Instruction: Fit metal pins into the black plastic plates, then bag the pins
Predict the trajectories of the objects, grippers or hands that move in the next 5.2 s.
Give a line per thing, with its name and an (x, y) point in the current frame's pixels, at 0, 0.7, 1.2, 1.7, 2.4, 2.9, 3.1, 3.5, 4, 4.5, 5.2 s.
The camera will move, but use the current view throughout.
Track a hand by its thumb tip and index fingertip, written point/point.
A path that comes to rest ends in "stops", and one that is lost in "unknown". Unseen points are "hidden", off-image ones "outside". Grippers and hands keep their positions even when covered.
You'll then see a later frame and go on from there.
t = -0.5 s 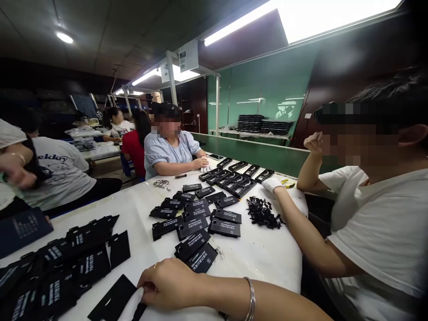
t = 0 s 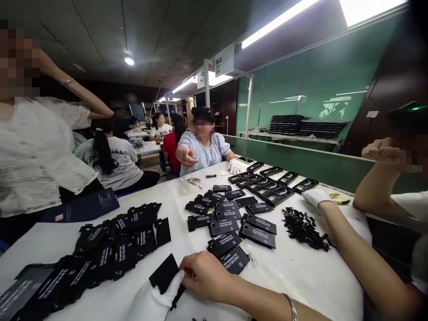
left hand: (179, 269)/(172, 257) (180, 273)/(180, 257) (183, 277)/(184, 269) (182, 278)/(184, 268) (182, 275)/(184, 266) stops
right hand: (188, 281)/(180, 278) (189, 281)/(180, 278) (188, 283)/(182, 288) (189, 284)/(182, 288) (189, 281)/(182, 285) (190, 282)/(182, 285) (190, 282)/(183, 285) (189, 282)/(183, 285) (190, 282)/(181, 284) (190, 280)/(181, 283) (177, 286)/(179, 283)

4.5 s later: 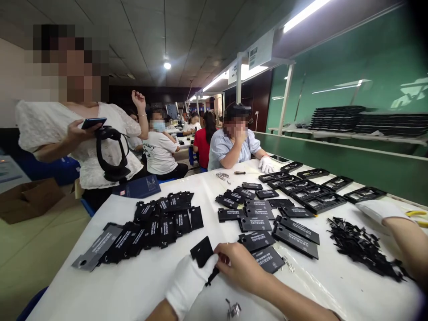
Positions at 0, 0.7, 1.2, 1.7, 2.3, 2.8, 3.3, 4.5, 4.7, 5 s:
black plastic plate: (205, 257) (201, 259) (196, 257) (201, 258) (298, 232) (326, 275) (317, 287) stops
black plastic plate: (196, 218) (196, 218) (196, 218) (196, 218) (196, 218) (196, 218) (196, 218) (207, 249) (204, 265) (200, 248)
left hand: (215, 254)/(216, 246) (208, 241)/(207, 255) (208, 236)/(207, 252) (213, 241)/(207, 255) (223, 269)/(219, 285) (223, 267)/(220, 284) (222, 269)/(219, 284) (210, 246)/(199, 239) (214, 240)/(215, 238) (204, 233)/(203, 228)
right hand: (223, 262)/(215, 262) (213, 264)/(214, 261) (211, 262)/(214, 259) (209, 271)/(214, 264) (308, 232)/(302, 225) (329, 269)/(325, 267) (320, 262)/(317, 258) (204, 225)/(203, 228) (204, 239)/(198, 238) (223, 281)/(220, 284)

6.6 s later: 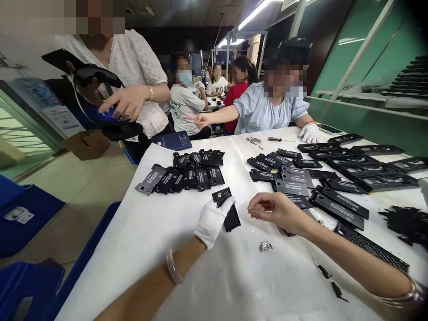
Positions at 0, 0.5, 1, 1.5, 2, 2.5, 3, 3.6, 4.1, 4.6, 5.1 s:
black plastic plate: (227, 210) (222, 206) (219, 203) (207, 201) (209, 202) (220, 207) (221, 210) (216, 209) stops
small metal pin: (249, 211) (238, 206) (241, 205) (225, 201) (221, 209) hidden hidden hidden hidden hidden hidden
left hand: (235, 198)/(233, 201) (224, 192)/(227, 194) (220, 184)/(221, 182) (211, 183)/(211, 182) (216, 189)/(218, 196) (229, 201)/(236, 204) (229, 199)/(229, 211) (225, 194)/(222, 203) (223, 192)/(222, 200) (222, 193)/(220, 201) (223, 192)/(219, 201)
right hand: (251, 214)/(249, 213) (242, 204)/(240, 204) (246, 207)/(245, 206) (232, 206)/(226, 203) (221, 210)/(223, 206) (226, 223)/(229, 215) (228, 230)/(234, 221) (229, 227)/(232, 218) stops

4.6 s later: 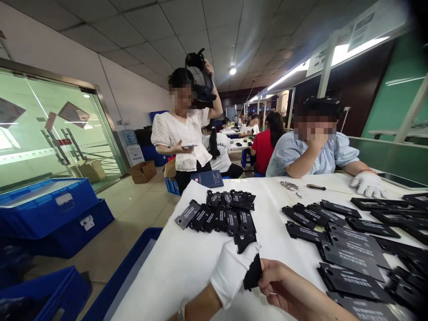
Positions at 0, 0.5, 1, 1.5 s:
black plastic plate: (249, 259) (249, 259) (246, 253) (242, 248)
left hand: (257, 242)/(254, 252) (257, 242)/(252, 251) (255, 235)/(253, 235) (249, 230)/(248, 230)
right hand: (263, 286)/(268, 280) (263, 285)/(268, 278) (262, 280)/(263, 271) (259, 268)/(256, 261)

